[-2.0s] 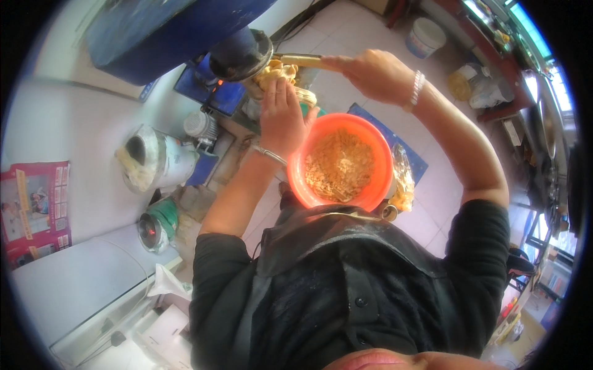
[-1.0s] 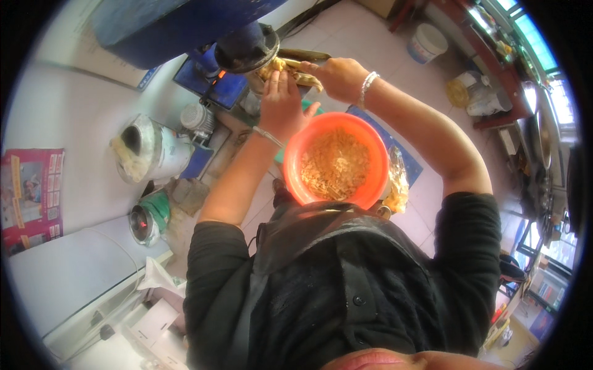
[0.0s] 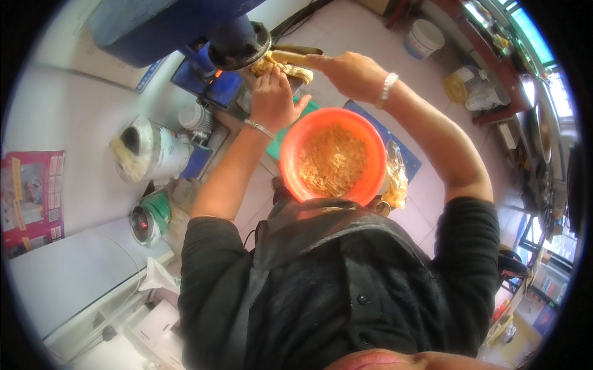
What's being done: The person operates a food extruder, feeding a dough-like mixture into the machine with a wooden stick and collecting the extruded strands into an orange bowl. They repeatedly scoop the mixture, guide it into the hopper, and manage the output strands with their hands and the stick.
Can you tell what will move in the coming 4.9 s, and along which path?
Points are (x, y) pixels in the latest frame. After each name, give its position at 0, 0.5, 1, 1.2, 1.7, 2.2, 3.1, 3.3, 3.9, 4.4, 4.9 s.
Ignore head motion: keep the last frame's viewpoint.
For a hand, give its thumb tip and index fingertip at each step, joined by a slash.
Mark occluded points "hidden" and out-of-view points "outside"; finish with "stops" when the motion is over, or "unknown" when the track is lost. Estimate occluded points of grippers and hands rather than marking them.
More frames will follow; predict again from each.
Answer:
wooden stick: (306, 61) (296, 63) (299, 65) (299, 66) (314, 71) (307, 73) (301, 66) (297, 65) (294, 69) (308, 73) (296, 70)
clump of yellow dough strips: (276, 67) (268, 66) (271, 66) (271, 68) (270, 65) (265, 64) stops
left hand: (307, 98)/(283, 68) (310, 96)/(288, 68) (303, 101)/(283, 72) (304, 100)/(285, 75) (306, 100)/(281, 77) (296, 96)/(275, 75) (307, 100)/(283, 75) (306, 96)/(284, 70) (305, 101)/(278, 77) (302, 101)/(275, 78) (305, 94)/(279, 73)
right hand: (333, 69)/(308, 53) (320, 74)/(291, 60) (328, 77)/(303, 61) (323, 77)/(296, 63) (341, 77)/(315, 64) (335, 78)/(312, 64) (328, 83)/(302, 62) (320, 77)/(293, 59) (313, 88)/(304, 71) (331, 86)/(306, 67) (319, 83)/(301, 71)

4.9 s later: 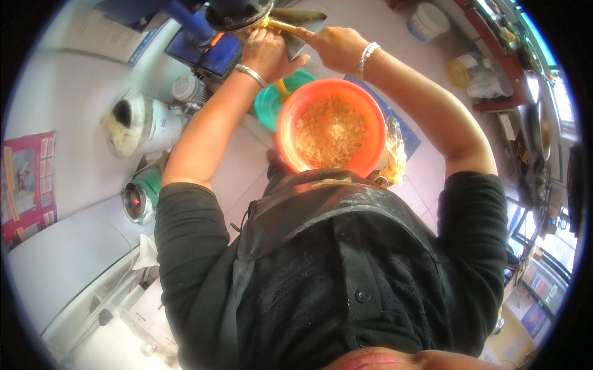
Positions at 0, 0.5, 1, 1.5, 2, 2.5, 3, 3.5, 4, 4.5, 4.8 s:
wooden stick: (296, 31) (299, 37) (301, 34) (298, 26) (363, 103) (354, 145) stops
bundle of long yellow extruded strands: hidden hidden hidden hidden (281, 81) (281, 81) (304, 71) (243, 112) (234, 121) (225, 132) (222, 122)
left hand: (304, 59)/(278, 38) (308, 66)/(279, 44) (304, 62)/(274, 41) (303, 64)/(275, 42) (276, 61)/(269, 52) (228, 127)/(226, 140) (252, 168)/(252, 175) (228, 109)/(240, 110) (218, 140)/(252, 147) (241, 157)/(258, 157) (240, 157)/(255, 156)
right hand: (321, 47)/(302, 35) (329, 56)/(306, 37) (327, 48)/(299, 30) (311, 40)/(287, 21) (376, 117)/(374, 112) (289, 127)/(293, 121) (277, 84)/(284, 79) (258, 102)/(254, 105) (267, 89)/(262, 94) (255, 117)/(234, 133) (232, 143)/(232, 142)

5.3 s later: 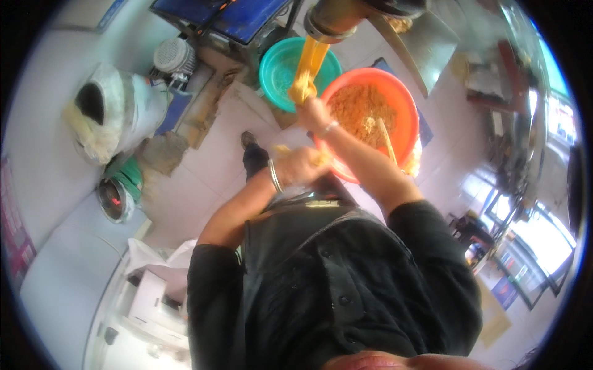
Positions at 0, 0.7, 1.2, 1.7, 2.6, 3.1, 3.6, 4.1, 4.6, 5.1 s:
wooden stick: (387, 142) (387, 142) (387, 142) (387, 142) (397, 148) (395, 146) (413, 143) (462, 92) (442, 60) (437, 56)
bundle of long yellow extruded strands: (313, 157) (357, 142) (400, 148) (405, 147) hidden hidden hidden hidden hidden hidden
handful of crumbly yellow dough: hidden hidden hidden hidden (335, 140) (325, 133) (328, 128) (348, 126) (357, 121) (359, 122)
left hand: (330, 162)/(328, 168) (353, 113)/(347, 115) (377, 124)/(370, 127) (384, 151)/(380, 153) (337, 153)/(332, 137) (328, 138)/(323, 132) (334, 129)/(332, 126) (360, 129)/(350, 127) (365, 125)/(360, 119) (367, 124)/(359, 115)
right hand: (292, 108)/(298, 104) (330, 153)/(324, 155) (393, 140)/(390, 142) (366, 123)/(369, 119) (387, 159)/(391, 151) (386, 160)/(390, 152) (404, 158)/(412, 145) (455, 124)/(459, 95) (436, 92)/(425, 53) (429, 81)/(419, 43)

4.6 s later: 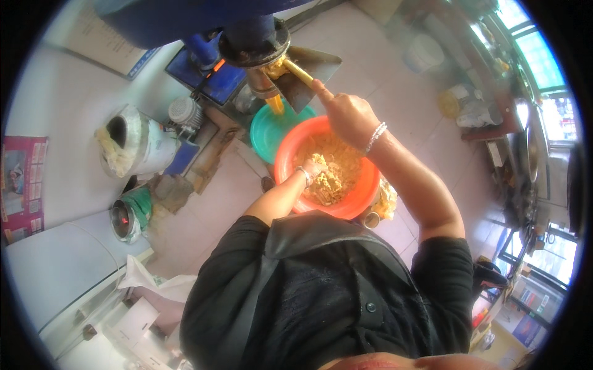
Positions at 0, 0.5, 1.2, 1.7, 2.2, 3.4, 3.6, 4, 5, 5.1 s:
wooden stick: (308, 80) (305, 78) (305, 79) (301, 81) (305, 85) (298, 83) (305, 87) (299, 84) (296, 78) (294, 78)
handful of crumbly yellow dough: (321, 166) (323, 167) (330, 172) (334, 173) (333, 174) (338, 167) (344, 171) (337, 167) stops
left hand: (327, 169)/(325, 164) (330, 167)/(324, 161) (333, 167)/(339, 164) (338, 168)/(339, 162) (339, 166)/(340, 164) (343, 163)/(344, 159) (344, 167)/(345, 165) (338, 163)/(344, 163) (342, 168)/(343, 167) (343, 170)/(345, 168)
right hand: (335, 110)/(316, 81) (328, 104)/(311, 75) (331, 104)/(317, 79) (324, 103)/(308, 78) (329, 110)/(313, 82) (320, 100)/(307, 79) (326, 106)/(315, 83) (318, 98)/(309, 76) (318, 103)/(304, 74) (318, 104)/(302, 74)

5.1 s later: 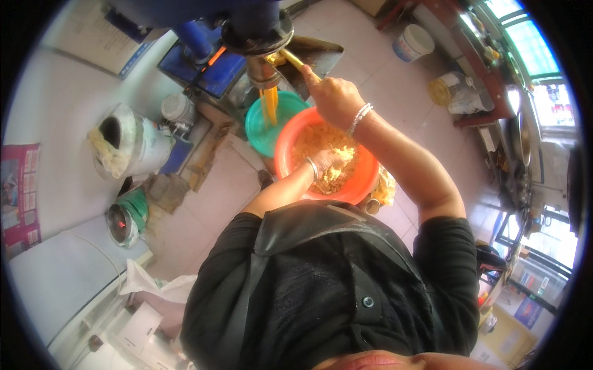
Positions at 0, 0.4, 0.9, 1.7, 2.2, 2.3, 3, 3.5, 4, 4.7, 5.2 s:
handful of crumbly yellow dough: (340, 158) (337, 153) (338, 151) (339, 155) (334, 153) (334, 154) (336, 152) (344, 156) (343, 156) (358, 156) (357, 159)
left hand: (345, 158)/(346, 157) (341, 154)/(343, 149) (342, 151)/(344, 148) (345, 154)/(344, 153) (340, 155)/(341, 154) (340, 155)/(341, 154) (343, 155)/(343, 155) (346, 156)/(346, 156) (341, 158)/(343, 157) (351, 155)/(358, 157) (349, 157)/(359, 157)
right hand: (323, 93)/(307, 64) (337, 100)/(323, 76) (331, 98)/(313, 72) (331, 88)/(314, 65) (331, 102)/(312, 75) (331, 101)/(313, 75) (330, 95)/(311, 74) (322, 90)/(308, 71) (322, 84)/(314, 69) (328, 88)/(311, 69) (328, 82)/(315, 65)

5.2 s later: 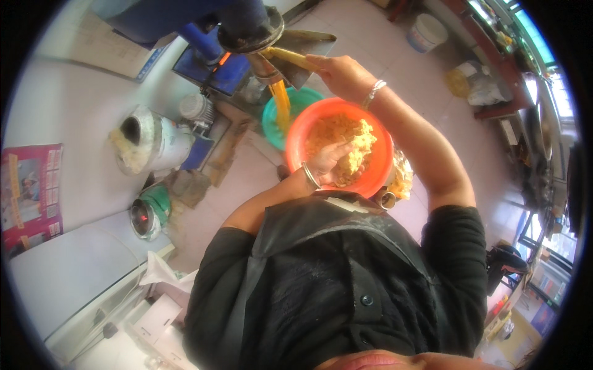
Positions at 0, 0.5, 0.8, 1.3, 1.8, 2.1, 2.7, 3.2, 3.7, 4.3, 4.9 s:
wooden stick: (300, 61) (347, 43) (341, 46) (318, 49) (308, 47) (316, 42) (336, 44) (430, 178) (441, 252) (489, 288) (489, 322)
handful of crumbly yellow dough: (359, 145) (300, 61) (293, 41) (287, 46) (280, 52) (287, 54) (283, 53) (284, 47) hidden hidden hidden
left hand: (351, 144)/(362, 144) (296, 58)/(298, 62) (308, 46)/(284, 45) (319, 65)/(298, 44) (331, 90)/(306, 56) (327, 98)/(301, 63) (312, 85)/(296, 53) (310, 73)/(293, 45) (293, 62)/(279, 38) (434, 210)/(435, 198) (497, 233)/(497, 230)
right hand: (321, 69)/(308, 55) (370, 60)/(355, 38) (364, 63)/(350, 44) (345, 60)/(325, 46) (330, 53)/(311, 43) (340, 53)/(315, 40) (365, 66)/(345, 52) (435, 194)/(433, 179) (437, 269)/(441, 254) (479, 298)/(481, 290) (484, 324)/(482, 324)

